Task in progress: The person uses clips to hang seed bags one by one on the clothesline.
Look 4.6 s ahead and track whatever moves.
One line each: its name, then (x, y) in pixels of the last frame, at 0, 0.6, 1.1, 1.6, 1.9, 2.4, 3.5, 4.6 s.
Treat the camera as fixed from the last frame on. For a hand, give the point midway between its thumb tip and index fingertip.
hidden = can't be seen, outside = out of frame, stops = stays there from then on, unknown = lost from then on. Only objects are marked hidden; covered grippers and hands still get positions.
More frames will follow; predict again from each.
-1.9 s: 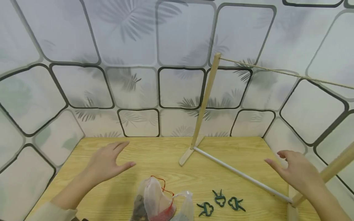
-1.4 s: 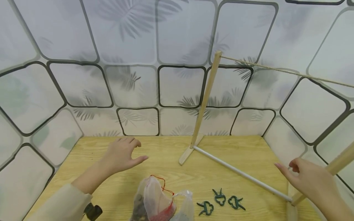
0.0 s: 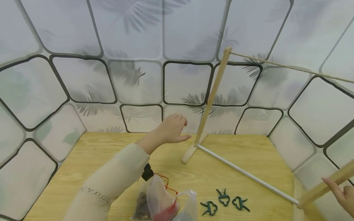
wooden clothesline rack: (247, 174) (247, 174) (246, 173) (245, 172) (243, 170) (237, 168) (217, 159) (199, 151)
left hand: (187, 131) (199, 123) (205, 118) (203, 118) (199, 119) (195, 118) (171, 118) (152, 120)

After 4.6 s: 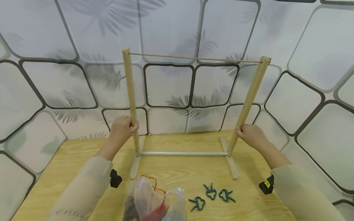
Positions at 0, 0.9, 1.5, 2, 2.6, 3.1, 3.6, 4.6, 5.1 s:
wooden clothesline rack: (184, 153) (173, 155) (171, 158) stops
left hand: (134, 124) (120, 130) (114, 134) (115, 141) (128, 169) (133, 184) (157, 182) (175, 197) (179, 195)
right hand: (241, 133) (229, 132) (227, 134) (226, 137) (226, 172) (235, 197) (229, 195) (225, 188) (225, 189)

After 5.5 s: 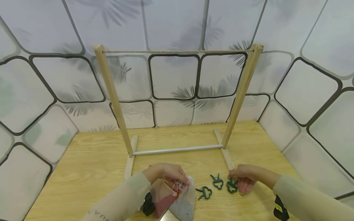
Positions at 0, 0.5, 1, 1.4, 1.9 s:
mesh bag of gray seeds: (184, 201) (187, 200) (191, 198) (191, 182) (194, 165)
green plastic clip: (232, 186) (227, 181) (224, 165) (221, 155) (222, 140)
left hand: (186, 185) (188, 184) (190, 183) (192, 173) (193, 160)
right hand: (232, 182) (229, 176) (226, 160) (224, 151) (225, 137)

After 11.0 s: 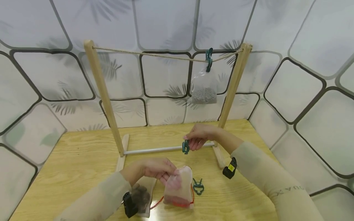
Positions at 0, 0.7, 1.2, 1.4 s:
mesh bag of red seeds: (179, 188) (172, 159) (167, 135) (164, 127)
green plastic clip: (186, 147) (178, 127) (177, 104) (177, 93)
left hand: (179, 178) (170, 149) (166, 125) (165, 123)
right hand: (186, 143) (180, 121) (180, 96) (181, 91)

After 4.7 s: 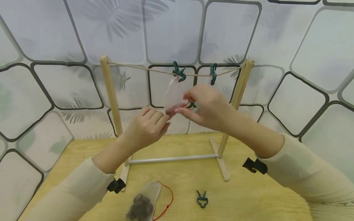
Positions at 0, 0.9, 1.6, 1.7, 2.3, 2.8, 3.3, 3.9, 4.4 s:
mesh bag of large brown seeds: (143, 203) (143, 203) (143, 203) (143, 203) (143, 203) (142, 207) (142, 208) (148, 199) (153, 181)
green plastic clip: (202, 200) (202, 200) (202, 200) (202, 200) (202, 200) (202, 199) (197, 191) (190, 175) (186, 163)

